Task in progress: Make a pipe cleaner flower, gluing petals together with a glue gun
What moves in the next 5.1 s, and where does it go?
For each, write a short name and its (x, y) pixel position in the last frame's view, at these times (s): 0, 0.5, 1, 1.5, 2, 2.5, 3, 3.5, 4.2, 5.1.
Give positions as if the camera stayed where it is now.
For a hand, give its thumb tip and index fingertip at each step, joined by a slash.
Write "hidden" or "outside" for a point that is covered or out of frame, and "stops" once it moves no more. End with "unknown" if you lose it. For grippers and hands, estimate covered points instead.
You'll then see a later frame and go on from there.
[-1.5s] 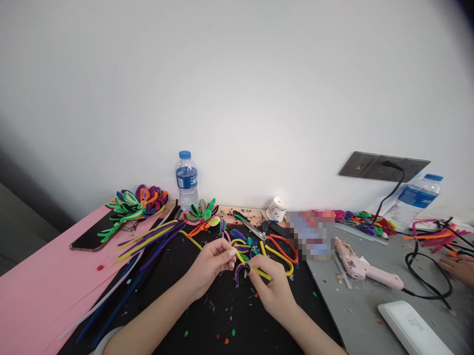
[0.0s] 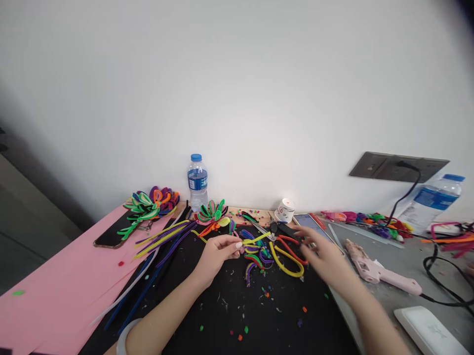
short yellow pipe cleaner: (256, 240) (244, 227) (247, 226) (251, 231) stops
pink glue gun: (372, 270) (360, 253) (350, 237) (281, 254) stops
left hand: (237, 241)/(238, 240) (228, 233)/(230, 230) (232, 239)/(233, 232) (234, 245)/(234, 236) (236, 249)/(236, 238) stops

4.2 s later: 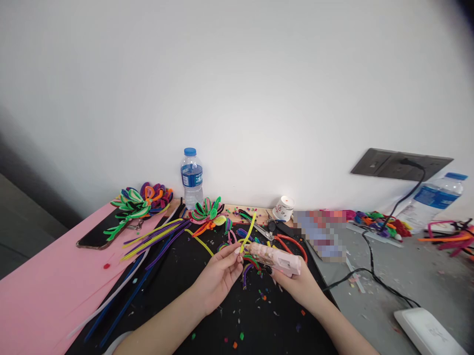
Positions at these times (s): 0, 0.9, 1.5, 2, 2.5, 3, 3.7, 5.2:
short yellow pipe cleaner: (249, 233) (250, 234) (249, 235) (251, 233) (252, 235) (253, 233) (253, 234) (265, 250)
pink glue gun: (278, 259) (281, 256) (285, 256) (280, 260) (287, 256) (284, 262) (297, 247) (377, 265)
left hand: (234, 251)/(235, 240) (235, 251)/(235, 242) (234, 252)/(236, 242) (235, 252)/(236, 243) (236, 253)/(237, 243) (235, 253)/(236, 243) (236, 252)/(237, 243) (245, 257)/(247, 253)
right hand: (267, 267)/(257, 253) (269, 263)/(261, 254) (271, 262)/(266, 256) (268, 267)/(265, 266) (271, 260)/(266, 255) (270, 268)/(268, 267) (281, 250)/(277, 233) (281, 243)/(272, 233)

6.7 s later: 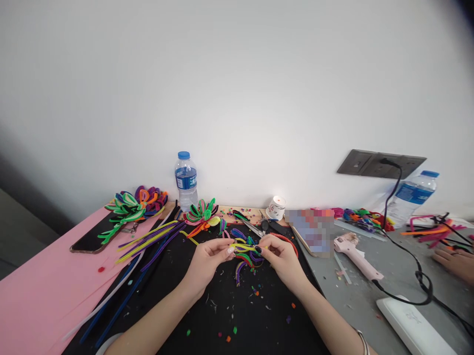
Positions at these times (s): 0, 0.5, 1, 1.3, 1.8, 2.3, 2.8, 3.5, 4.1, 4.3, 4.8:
short yellow pipe cleaner: (247, 248) (241, 256) (251, 250) (252, 252) (251, 255) (251, 256) (251, 258) (255, 265) (253, 262) (251, 260) (248, 261)
left hand: (229, 245)/(231, 238) (227, 243)/(228, 235) (234, 251)/(236, 245) (237, 256)/(239, 249) (240, 262)/(240, 252) (241, 261)/(238, 252) (239, 264)/(237, 256) (238, 273)/(243, 264) (237, 263)/(237, 258) (234, 256)/(235, 253) (233, 252)/(233, 248)
right hand: (255, 245)/(256, 250) (247, 256)/(246, 261) (258, 240)/(258, 246) (258, 239)/(258, 246) (257, 242)/(257, 250) (256, 244)/(257, 253) (256, 245)/(257, 252) (257, 249)/(260, 255) (256, 250)/(259, 257) (255, 251)/(258, 256) (251, 257)/(254, 263)

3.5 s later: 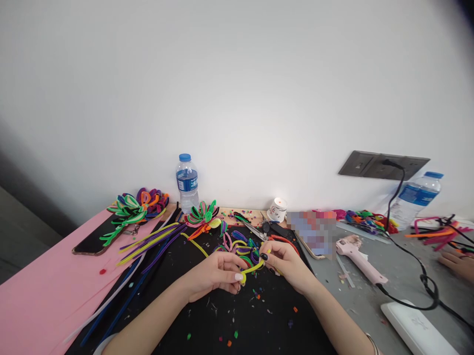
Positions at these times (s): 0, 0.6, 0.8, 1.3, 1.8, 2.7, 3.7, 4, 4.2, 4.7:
short yellow pipe cleaner: (256, 267) (254, 265) (252, 262) (248, 264) (247, 262) (245, 259) stops
left hand: (239, 275)/(244, 266) (237, 266)/(238, 261) (235, 259)/(236, 255) (233, 254)/(233, 250) (232, 251)/(232, 249) (231, 249)/(229, 242) (232, 247)/(229, 240) (232, 245)/(230, 239) (232, 245)/(230, 240) (234, 247)/(234, 244)
right hand: (258, 251)/(261, 257) (257, 252)/(259, 259) (256, 253)/(259, 259) (252, 259)/(255, 265) (250, 257)/(251, 265) (249, 256)/(255, 266) (249, 255)/(254, 266) (248, 256)/(251, 263) (247, 255)/(250, 262) (252, 251)/(254, 260)

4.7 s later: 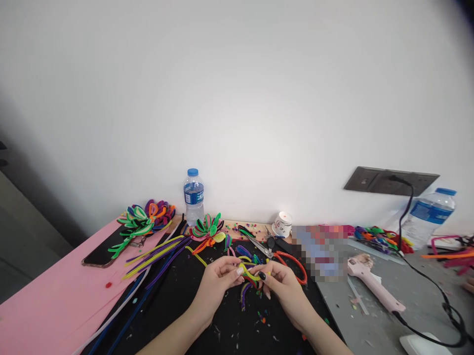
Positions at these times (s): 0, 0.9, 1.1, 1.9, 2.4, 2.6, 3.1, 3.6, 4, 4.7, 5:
left hand: (238, 266)/(238, 262) (245, 280)/(245, 273) (245, 280)/(246, 275) (247, 286)/(244, 281) (246, 284)/(241, 281) (245, 284)/(240, 282) (245, 280)/(247, 272) (244, 281)/(247, 273) (244, 282)/(245, 271) (245, 282)/(246, 276) (245, 283)/(245, 275)
right hand: (257, 270)/(259, 281) (262, 266)/(264, 274) (263, 265)/(264, 273) (262, 270)/(263, 276) (260, 266)/(259, 273) (259, 267)/(260, 274) (264, 261)/(265, 271) (263, 263)/(263, 273) (261, 264)/(260, 272) (257, 270)/(257, 276) (257, 270)/(257, 278)

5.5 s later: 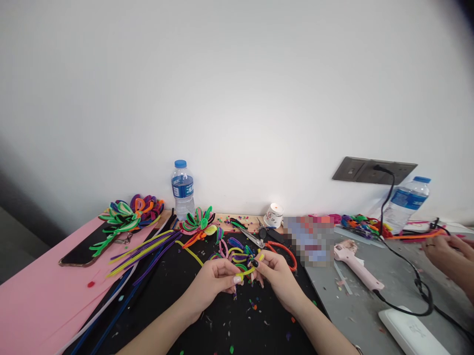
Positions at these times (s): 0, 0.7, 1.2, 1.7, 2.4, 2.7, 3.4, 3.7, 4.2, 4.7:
short yellow pipe cleaner: (250, 271) (253, 273) (252, 271) (237, 243) (238, 244) (240, 245) stops
pink glue gun: (354, 262) (354, 262) (354, 262) (347, 253) (335, 231) (281, 263) (275, 264) stops
left hand: (239, 275)/(236, 274) (242, 283)/(240, 280) (240, 278)/(239, 277) (227, 258)/(226, 254) (228, 260)/(226, 256) (230, 262)/(227, 257) stops
right hand: (250, 257)/(251, 266) (250, 257)/(252, 267) (251, 254)/(250, 261) (337, 246)/(354, 243) (320, 237)/(320, 237) (273, 272)/(271, 275) (265, 271)/(266, 272) stops

